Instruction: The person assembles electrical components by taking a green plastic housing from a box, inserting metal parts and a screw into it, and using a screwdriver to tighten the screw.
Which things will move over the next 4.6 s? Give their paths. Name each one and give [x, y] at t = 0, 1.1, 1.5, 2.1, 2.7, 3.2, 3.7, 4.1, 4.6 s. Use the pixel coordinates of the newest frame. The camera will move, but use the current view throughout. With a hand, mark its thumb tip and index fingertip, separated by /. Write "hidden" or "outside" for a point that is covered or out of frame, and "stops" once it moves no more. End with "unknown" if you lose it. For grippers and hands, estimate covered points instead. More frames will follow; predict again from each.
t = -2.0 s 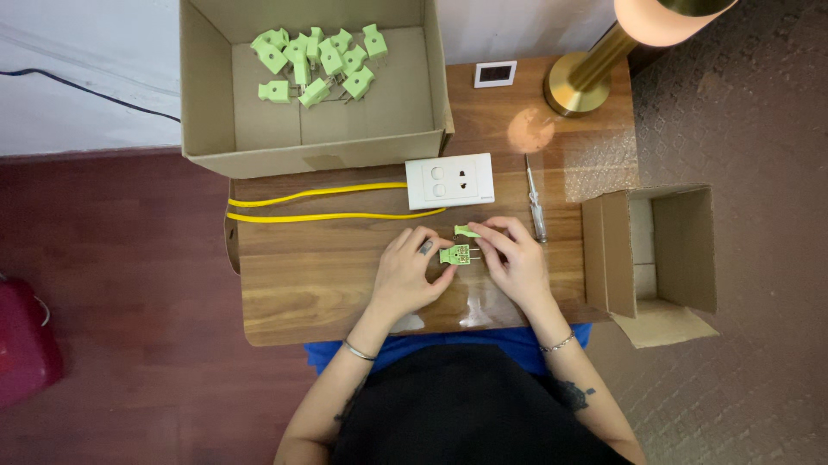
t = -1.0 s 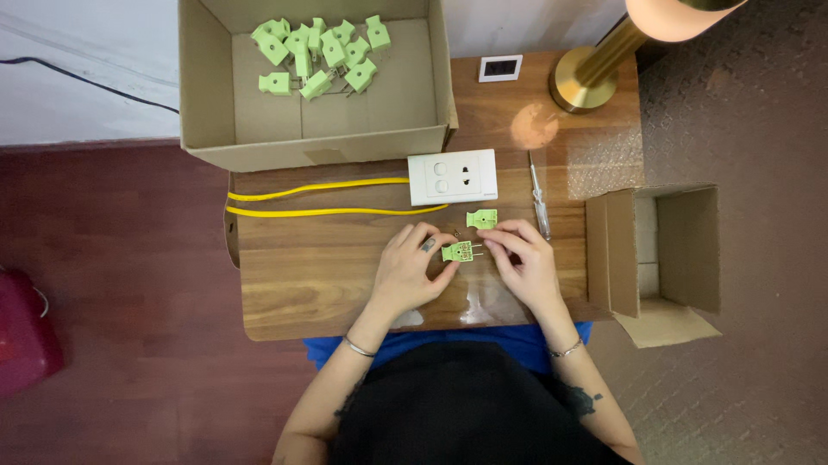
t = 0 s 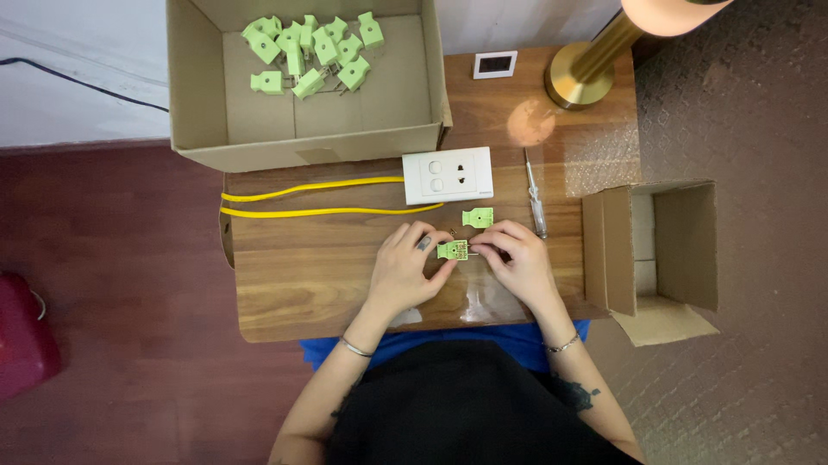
metal plug prong: [467, 244] [475, 231] [475, 230] [474, 229] [474, 228] [474, 228] [474, 228] [474, 228] hidden
metal plug prong: [471, 253] [471, 253] [471, 253] [471, 253] [465, 253] [473, 239] [475, 234] [475, 236] hidden
left hand: [453, 262]/[450, 242] [452, 262]/[448, 242] [453, 262]/[449, 241] [453, 260]/[449, 241] [452, 261]/[448, 240] [453, 260]/[449, 240] [453, 260]/[449, 240] [454, 261]/[450, 241] [435, 242]/[438, 225]
right hand: [473, 245]/[472, 244] [483, 237]/[484, 237] [485, 236]/[484, 234] [484, 242]/[478, 238] [471, 255]/[473, 252] [482, 244]/[482, 241] [485, 238]/[484, 235] [481, 242]/[478, 234] [462, 261]/[465, 239]

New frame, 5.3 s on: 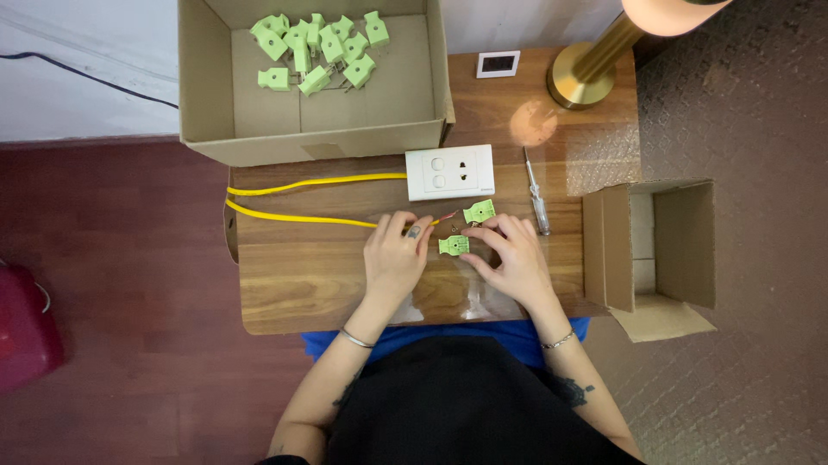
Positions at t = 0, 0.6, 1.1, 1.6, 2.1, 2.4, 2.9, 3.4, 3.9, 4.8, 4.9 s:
yellow electrical cable: [316, 220] [311, 225] stops
left hand: [429, 227]/[429, 221] [431, 251]/[432, 246] [440, 252]/[442, 249] [437, 247]/[439, 246] stops
right hand: [462, 256]/[465, 234] [464, 255]/[465, 234] [464, 255]/[465, 234] [463, 253]/[466, 233] [463, 253]/[466, 233] [462, 253]/[467, 234] [462, 252]/[466, 232] [462, 252]/[466, 231] [485, 237]/[486, 233] stops

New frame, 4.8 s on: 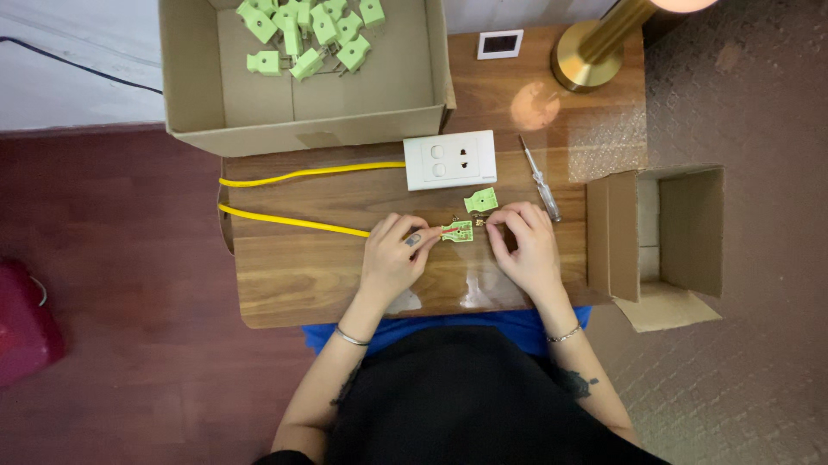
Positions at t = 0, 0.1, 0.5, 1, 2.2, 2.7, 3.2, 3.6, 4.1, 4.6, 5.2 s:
metal plug prong: [481, 222] [479, 226] [470, 236] stops
right hand: [489, 227]/[489, 225] [487, 229]/[487, 227] [479, 236]/[476, 236] [486, 237]/[473, 238] [478, 236]/[477, 230] [490, 220]/[492, 216] [487, 223]/[487, 223] [481, 224]/[477, 227] [485, 226]/[476, 227] [467, 232]/[468, 227] [469, 232]/[470, 223]

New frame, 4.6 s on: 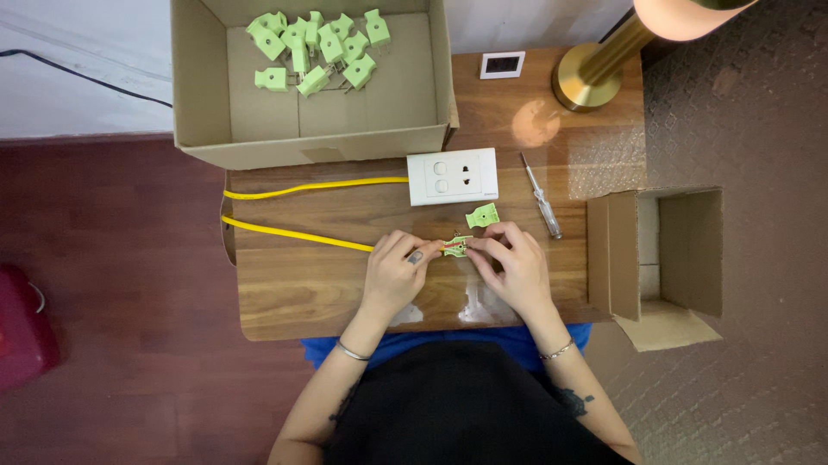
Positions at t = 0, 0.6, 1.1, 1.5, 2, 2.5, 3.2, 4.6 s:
green plug housing cover: [483, 216] [483, 216] [483, 216] [483, 216] [478, 218] [477, 218] [488, 224] [460, 246]
right hand: [468, 249]/[469, 244] [471, 249]/[472, 240] [470, 249]/[471, 242] [477, 245]/[476, 236] [489, 228]/[481, 214] [487, 230]/[481, 214] [506, 221]/[499, 209] [460, 258]/[461, 235]

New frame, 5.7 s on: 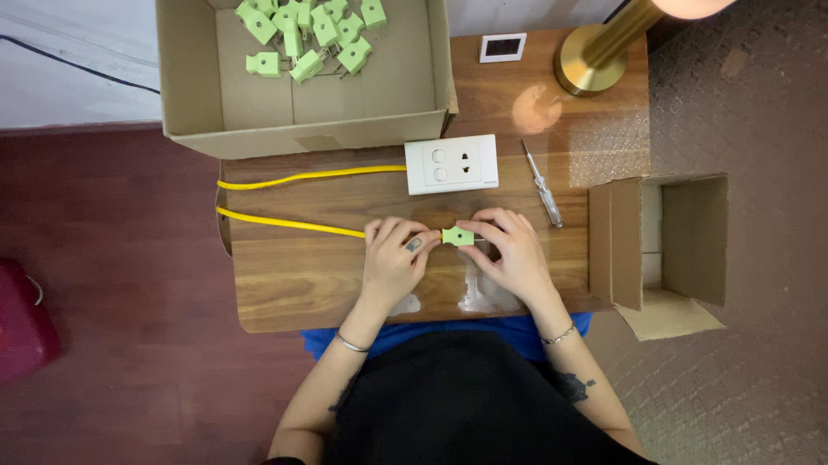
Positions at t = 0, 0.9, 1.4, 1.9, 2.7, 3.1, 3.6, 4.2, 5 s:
left hand: [435, 238]/[439, 237] [455, 247]/[455, 241] [449, 247]/[455, 249] [444, 246]/[452, 242] [428, 235]/[436, 231] [436, 227]/[435, 226] [447, 242]/[447, 236] [455, 247]/[455, 243] [453, 252]/[455, 247]
right hand: [460, 246]/[459, 226] [466, 251]/[468, 242] [466, 254]/[470, 248] [461, 253]/[464, 236] stops

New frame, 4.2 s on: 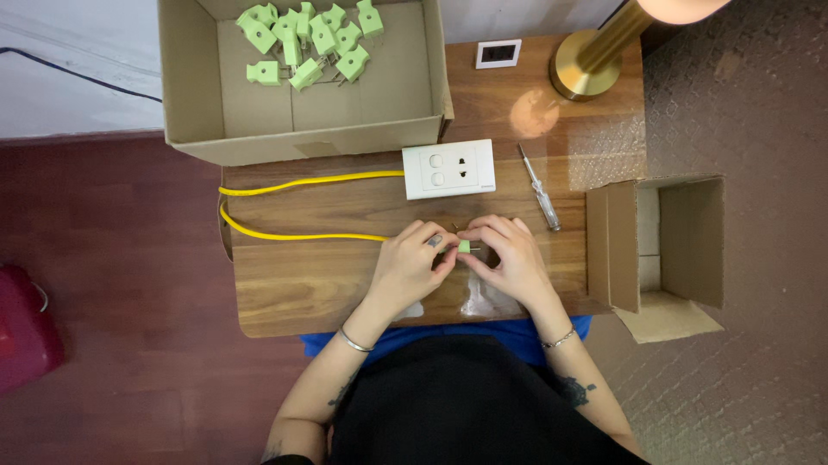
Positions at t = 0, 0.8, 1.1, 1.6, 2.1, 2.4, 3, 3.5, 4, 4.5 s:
green plug housing base: [463, 247] [461, 245] [457, 244] [461, 244] [458, 233] [452, 222] [451, 219] [450, 218] [453, 223] [455, 227]
green plug housing cover: [463, 245] [461, 244] [457, 243] [461, 243] [456, 230] [450, 220] [450, 216] [450, 217] stops
yellow electrical cable: [305, 236] [305, 237] [306, 237] [305, 235] [306, 249] stops
left hand: [452, 251]/[452, 247] [450, 256]/[452, 251] [441, 257]/[454, 250] [446, 254]/[454, 245] [455, 247]/[455, 232] [447, 234]/[448, 223] [445, 231]/[447, 218] [444, 233]/[445, 221] [451, 237]/[449, 225] [452, 241]/[451, 227]
right hand: [459, 255]/[461, 240] [458, 255]/[461, 240] [459, 255]/[462, 240] [462, 256]/[464, 229] [476, 234]/[476, 212] [474, 232]/[472, 225] [459, 232]/[461, 226] [473, 220]/[473, 219] [464, 229]/[467, 229] [458, 231]/[465, 230]

